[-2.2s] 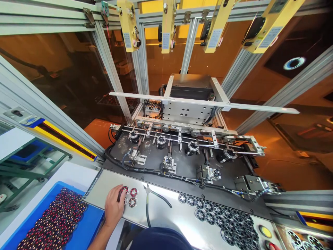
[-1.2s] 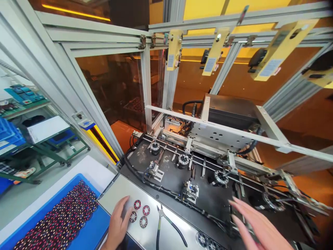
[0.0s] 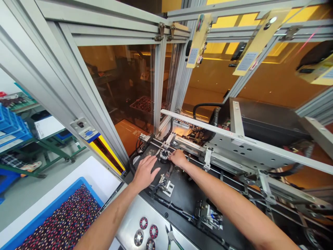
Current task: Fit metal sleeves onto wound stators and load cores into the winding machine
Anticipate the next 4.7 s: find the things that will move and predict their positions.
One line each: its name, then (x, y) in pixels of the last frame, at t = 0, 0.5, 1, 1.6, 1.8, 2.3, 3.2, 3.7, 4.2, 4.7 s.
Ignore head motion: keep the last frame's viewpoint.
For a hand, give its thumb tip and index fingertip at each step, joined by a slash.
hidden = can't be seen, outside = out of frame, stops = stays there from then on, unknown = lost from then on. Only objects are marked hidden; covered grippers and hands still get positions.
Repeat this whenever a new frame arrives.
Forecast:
left hand: (158, 168)/(158, 160) (166, 168)/(167, 156) (163, 166)/(167, 156) (161, 167)/(166, 157) (162, 164)/(164, 152) (195, 190)/(199, 179) (193, 189)/(202, 177) (195, 187)/(201, 177) (244, 214)/(247, 201) (241, 220)/(254, 207)
right hand: (166, 153)/(168, 153) (169, 148)/(171, 149) (165, 151)/(166, 151) (217, 185)/(218, 184) (201, 185)/(200, 178) (201, 174)/(203, 174) (199, 166)/(199, 168) (282, 221)/(283, 221) (257, 208)/(255, 202) unknown

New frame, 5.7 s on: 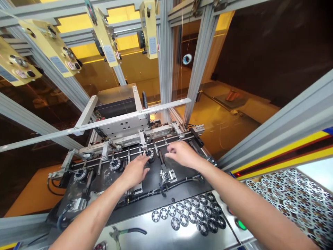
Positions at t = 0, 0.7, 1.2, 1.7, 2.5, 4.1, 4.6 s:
left hand: (149, 168)/(151, 157) (179, 162)/(184, 146) (177, 162)/(183, 146) (177, 162)/(183, 146) (176, 161)/(184, 145) outside outside
right hand: (166, 150)/(168, 149) (182, 140)/(184, 138) (182, 132)/(184, 130) unknown

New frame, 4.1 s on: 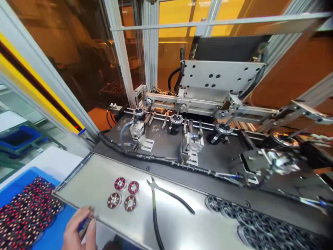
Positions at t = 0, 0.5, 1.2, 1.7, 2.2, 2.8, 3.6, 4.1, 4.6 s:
copper-wound stator with metal sleeve: (114, 201) (114, 201) (103, 206) outside hidden hidden hidden hidden hidden
left hand: (94, 218)/(90, 211) (102, 215)/(94, 196) (106, 216)/(93, 190) unknown

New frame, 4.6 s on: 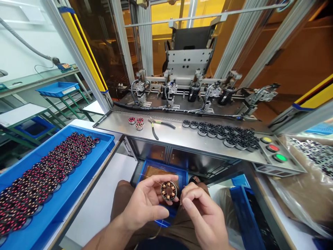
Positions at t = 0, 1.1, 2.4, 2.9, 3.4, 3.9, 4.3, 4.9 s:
copper-wound stator with metal sleeve: (169, 191) (173, 205) (167, 202) (168, 204) (177, 214) (181, 211) (182, 210) (184, 200)
left hand: (171, 217)/(173, 179) (179, 216)/(177, 195) (170, 217)/(173, 192) (173, 216)/(174, 192) (182, 236)/(184, 204) (190, 239)/(185, 199) (193, 238)/(178, 198) (179, 212)/(190, 195)
right hand: (186, 199)/(186, 208) (187, 193)/(186, 199) (187, 207)/(184, 205) (185, 218)/(182, 221) (188, 238)/(183, 213) (197, 222)/(193, 224) (196, 216)/(192, 217) (198, 208)/(194, 211)

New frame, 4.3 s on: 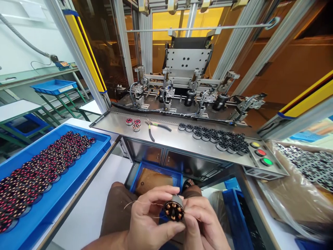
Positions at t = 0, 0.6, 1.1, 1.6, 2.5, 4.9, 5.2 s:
copper-wound stator with metal sleeve: (174, 208) (176, 200) (175, 207) (175, 202) (175, 205) (166, 195) (167, 209)
left hand: (184, 235)/(171, 197) (171, 211)/(182, 194) (162, 220)/(160, 206) (173, 219)/(175, 201) (176, 228)/(169, 198) (164, 209)/(167, 199) (154, 192)/(168, 199)
right hand: (187, 215)/(183, 215) (190, 208)/(186, 210) (190, 207)/(187, 211) (190, 209)/(186, 212) (186, 199)/(185, 211) (187, 197)/(180, 200) (186, 203)/(179, 209)

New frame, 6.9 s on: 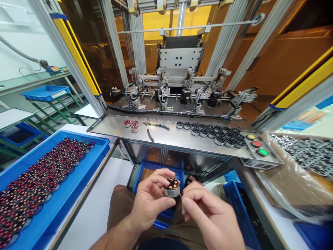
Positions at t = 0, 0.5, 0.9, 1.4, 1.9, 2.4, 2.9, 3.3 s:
copper-wound stator with metal sleeve: (172, 187) (176, 195) (173, 200) (175, 203) (173, 203) (173, 217) (154, 206) (130, 184)
left hand: (174, 207)/(167, 188) (174, 228)/(165, 177) (181, 221)/(179, 188) (180, 219)/(179, 192) (177, 218)/(177, 196) (172, 227)/(183, 210) (155, 216)/(159, 199) (133, 193)/(130, 179)
right hand: (183, 199)/(183, 212) (181, 205)/(172, 191) (182, 214)/(182, 196) (193, 203)/(195, 212) (199, 203)/(202, 213) (191, 206)/(188, 215) (171, 209)/(170, 218) (145, 132)/(150, 123)

